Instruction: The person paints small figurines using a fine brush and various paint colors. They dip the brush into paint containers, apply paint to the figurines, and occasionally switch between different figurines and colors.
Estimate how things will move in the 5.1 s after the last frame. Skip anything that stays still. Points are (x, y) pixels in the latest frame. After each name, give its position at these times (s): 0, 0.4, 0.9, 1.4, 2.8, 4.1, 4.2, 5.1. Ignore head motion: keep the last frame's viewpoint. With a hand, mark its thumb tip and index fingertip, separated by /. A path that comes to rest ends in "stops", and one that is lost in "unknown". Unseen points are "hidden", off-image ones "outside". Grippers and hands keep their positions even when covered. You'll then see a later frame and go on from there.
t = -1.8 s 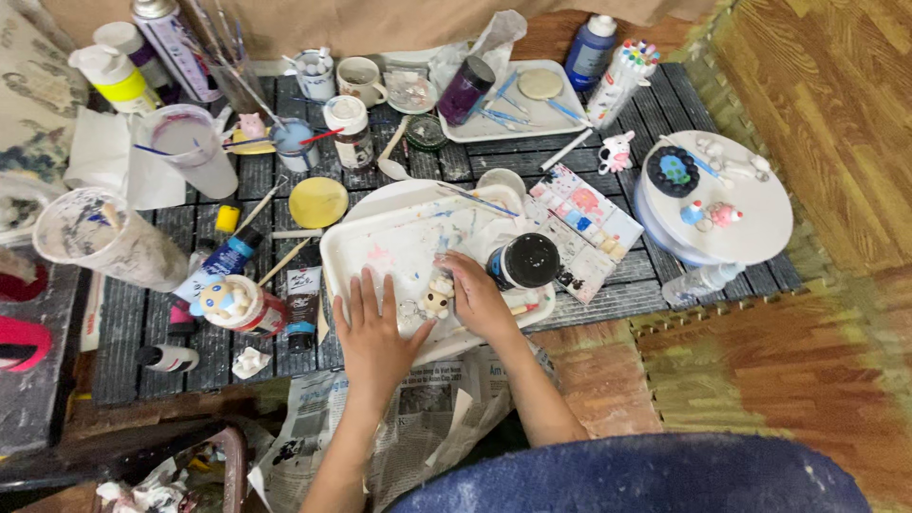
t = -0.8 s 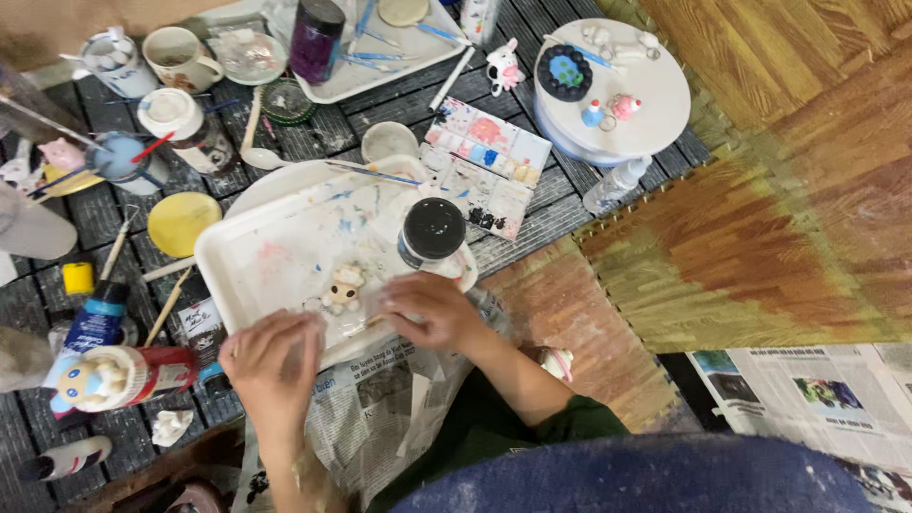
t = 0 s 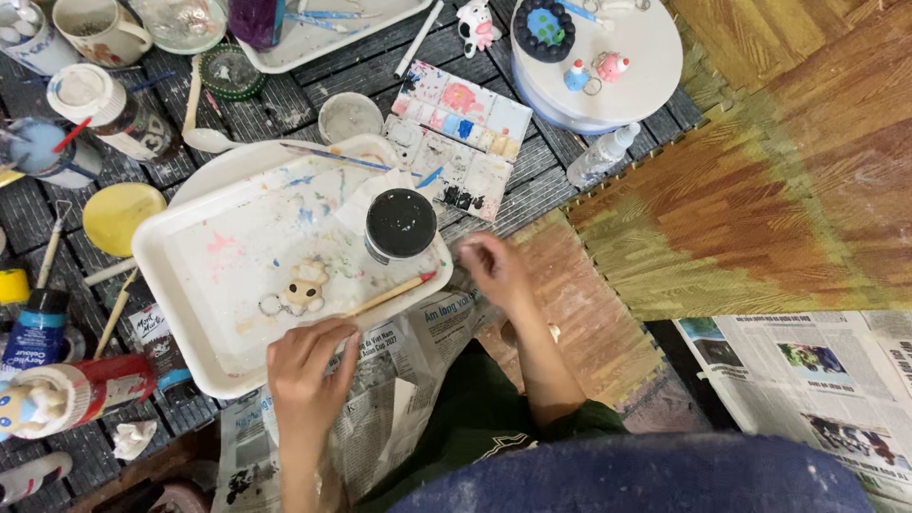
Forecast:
paint-stained white tray: (292, 261) (286, 273) (270, 275) (272, 276) (272, 276) (283, 261) (290, 256) (296, 252)
cream figurine keychain: (302, 286) (302, 286) (302, 286) (302, 286) (270, 303) (241, 317) (259, 330) (309, 325)
fine blue paintbrush: (339, 155) (339, 155) (373, 197) hidden (572, 191) (460, 250) (436, 271) (380, 278)
left hand: (355, 337)/(349, 330) (358, 338)/(352, 328) (332, 346)/(324, 342) (297, 332)/(285, 321) (276, 328)/(247, 301) (254, 330)/(217, 308) (286, 337)/(263, 308) (313, 345)/(292, 324)
right hand: (465, 252)/(461, 249) (456, 277)/(450, 269) (414, 226)/(418, 211) (409, 196)/(403, 192) (541, 186)/(542, 186) (417, 242)/(444, 239) (391, 267)/(415, 261) (331, 327)/(352, 309)

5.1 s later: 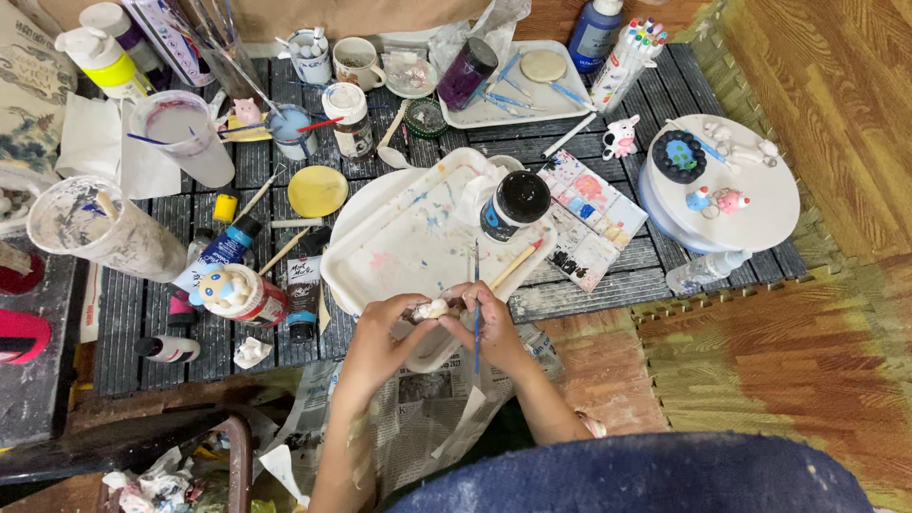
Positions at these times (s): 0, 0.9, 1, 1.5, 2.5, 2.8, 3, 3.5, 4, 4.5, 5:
cream figurine keychain: (433, 308) (424, 297) (424, 296) (432, 298) (464, 298) (465, 305) (469, 304) (422, 285) (419, 280) (409, 275) (410, 282)
fine blue paintbrush: (476, 306) (467, 307) (467, 308) (466, 303) (501, 311) (507, 316) (514, 319) (629, 345) (574, 350) (577, 333) (579, 330)
left hand: (434, 323)/(425, 300) (425, 304)/(414, 287) (425, 306)/(413, 287) (425, 312)/(409, 294) (421, 317)/(421, 298) (442, 313)/(444, 287) (460, 320)/(461, 294) (418, 292)/(416, 269) (417, 279)/(409, 261) (408, 272)/(396, 248) (373, 304)/(365, 276)
right hand: (445, 319)/(468, 311) (425, 320)/(457, 308) (426, 319)/(455, 308) (438, 319)/(455, 300) (459, 317)/(492, 307) (462, 321)/(497, 316) (473, 321)/(506, 316) (605, 319)/(628, 331) (528, 350)/(564, 323) (545, 310)/(579, 310) (562, 296)/(581, 301)

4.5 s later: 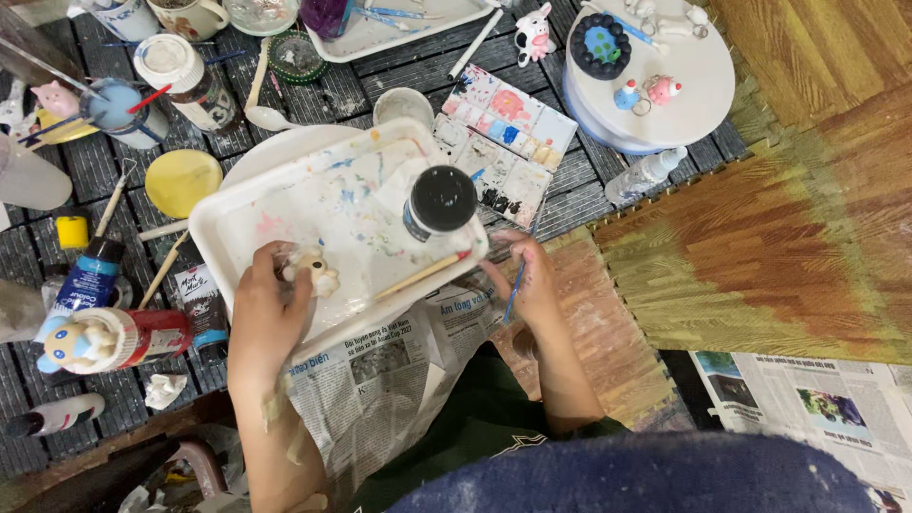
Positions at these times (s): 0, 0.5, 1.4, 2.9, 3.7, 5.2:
fine blue paintbrush: (516, 282) (519, 276) (351, 311) stops
blue-eared figurine: (77, 342) (77, 342) (84, 347) (34, 353) stops
red paint bottle with white lid: (147, 335) (147, 335) (145, 344) (106, 347) stops
small white bottle with black cap: (58, 416) (58, 416) (58, 416) (58, 416) (26, 419) outside
brown paint tube: (204, 311) (204, 311) (204, 311) (204, 311) (204, 311) (196, 347)
left hand: (308, 269)/(286, 243) (271, 320)/(249, 293) (189, 349)/(94, 361) (155, 376)/(95, 366) (79, 395)/outside (214, 373)/(180, 369)
right hand: (479, 264)/(513, 259) (495, 243)/(516, 245) (323, 317)/(309, 320) (323, 307)/(311, 308) stops

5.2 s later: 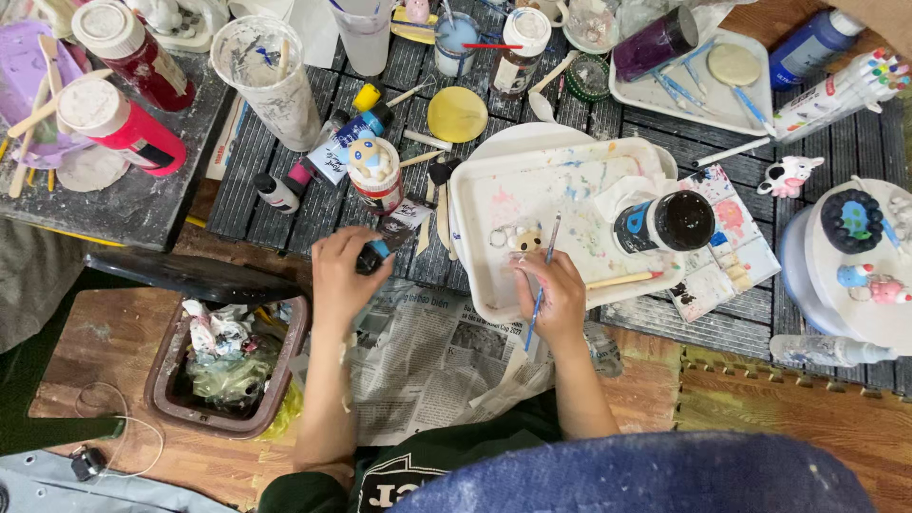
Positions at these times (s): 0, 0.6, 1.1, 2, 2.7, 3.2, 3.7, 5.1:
fine blue paintbrush: (542, 285) (541, 285) (536, 291) (489, 198) (439, 151) (415, 129) (406, 124) (429, 149)
brown paint tube: (393, 232) (415, 207) hidden hidden (413, 230) stops
blue acrylic paint tube: (348, 140) (348, 140) (348, 140) (348, 140) (348, 140) (319, 173) (339, 217) (346, 212)
small pink paint bottle: (299, 175) (299, 175) (299, 175) (299, 175) (299, 175) (299, 175) (299, 175) (370, 132)
small dark bottle with black cap: (443, 171) (443, 171) (443, 178) (455, 190) hidden hidden hidden hidden
left hand: (389, 259)/(375, 239) (420, 237)/(418, 218) (437, 199)/(444, 168) (448, 225)/(427, 172) (358, 197)/(334, 148) (310, 206)/(301, 194) (326, 207)/(314, 198) (374, 140)/(357, 117)
right hand: (517, 270)/(516, 261) (516, 271)/(514, 263) (511, 278)/(510, 268) (458, 212)/(459, 164) (425, 129)/(418, 106) (413, 138)/(405, 104) (409, 130)/(393, 110) (401, 107)/(404, 97)

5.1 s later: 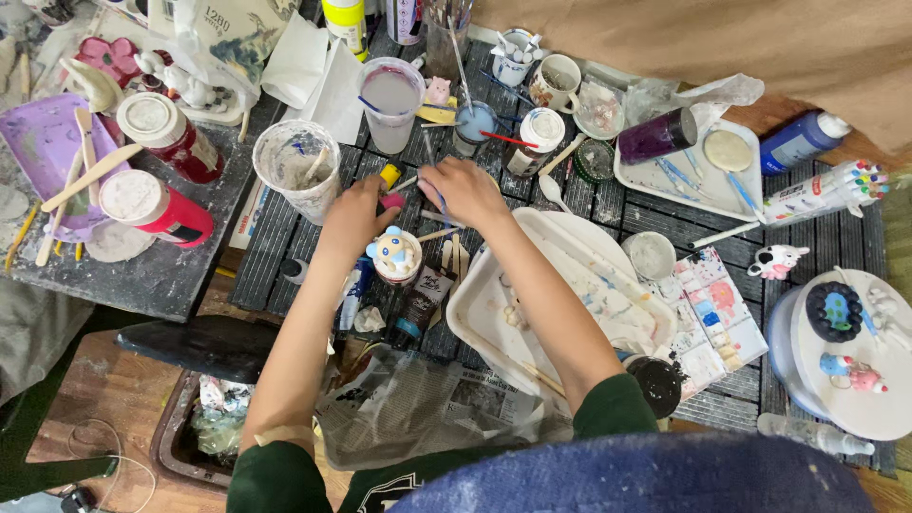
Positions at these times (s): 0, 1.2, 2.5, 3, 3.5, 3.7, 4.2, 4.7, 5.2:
paint-stained white tray: (563, 306) (563, 306) (563, 306) (563, 306) (563, 306) (563, 306) (566, 304) (557, 307) (531, 290)
fine blue paintbrush: (445, 219) (506, 106) (513, 100) (513, 100) (513, 100) (513, 100) (513, 100) hidden hidden
black-lidded jar with blue label: (651, 383) (651, 383) (651, 383) (651, 383) (661, 380) (660, 338) (708, 353) (668, 356) (668, 356)
small pink paint bottle: (390, 204) (415, 189) stops
small yellow paint bottle: (388, 175) (394, 175) (401, 156) stops
crumpled white tissue: hidden hidden hidden hidden (640, 377) (642, 367) (681, 403) (691, 401) (691, 401)
round white turntable: (591, 235) (591, 235) (591, 235) (591, 235) (591, 235) (591, 235) (591, 235) (591, 235) (674, 346)
left hand: (394, 211)/(379, 189) (387, 188)/(386, 166) (369, 160)/(376, 150) (587, 417)/(616, 348) (613, 407)/(621, 327) (618, 358)/(605, 283) (647, 364)/(651, 297) (574, 365)/(583, 325) (492, 323)/(472, 275)
right hand: (422, 184)/(426, 175) (501, 115)/(508, 108) (673, 357)/(671, 327) (647, 413)/(664, 384) (640, 427)/(652, 407) (648, 419)/(675, 401) (606, 419)/(617, 402) (613, 422)/(623, 406) (613, 374)/(625, 354)

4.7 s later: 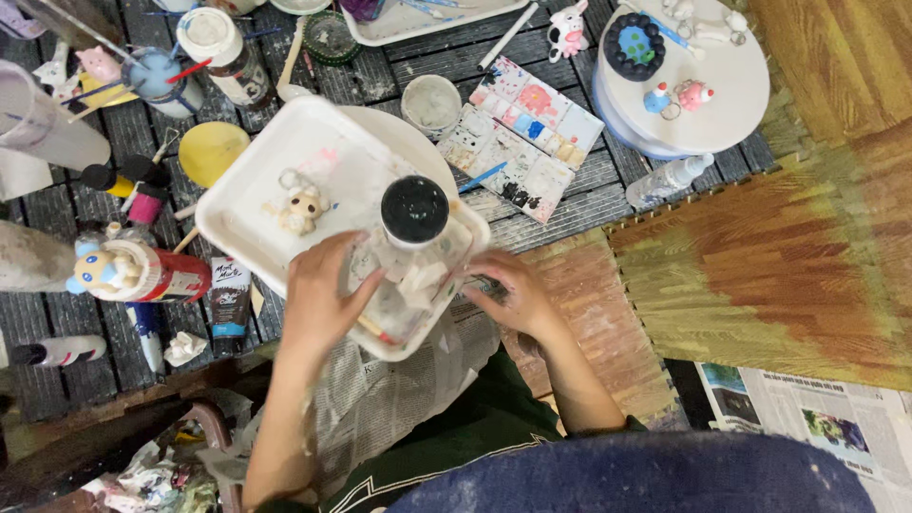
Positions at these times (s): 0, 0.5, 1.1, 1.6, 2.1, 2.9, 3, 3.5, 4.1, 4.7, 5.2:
paint-stained white tray: (342, 228) (331, 222) (339, 223) (341, 219) (354, 217) (357, 219) (357, 218) (317, 230) stops
blue-eared figurine: (103, 266) (103, 266) (103, 266) (103, 266) (103, 266) (93, 281) (93, 282) (173, 311) (275, 291) (188, 310) (248, 274)
round white turntable: (406, 140) (434, 197) (419, 155) (389, 140) (348, 131) (268, 137) stops
left hand: (387, 272)/(365, 231) (283, 291)/(230, 261) (343, 319)/(307, 286) (296, 296)/(259, 268) (322, 311)/(311, 290) (138, 291)/(42, 291) (131, 293)/(40, 290) (123, 348)/(197, 285) (225, 320)/(287, 279) (139, 339)/(188, 287) (237, 306)/(249, 258)
right hand: (463, 292)/(462, 273) (456, 243)/(453, 219) (462, 206)/(459, 178) (467, 246)/(466, 215) (491, 179)/(493, 164) (480, 207)/(500, 176) (481, 209)/(498, 177) (451, 238)/(465, 202) (384, 290)/(376, 270) (399, 210)/(393, 198) (183, 1)/outside

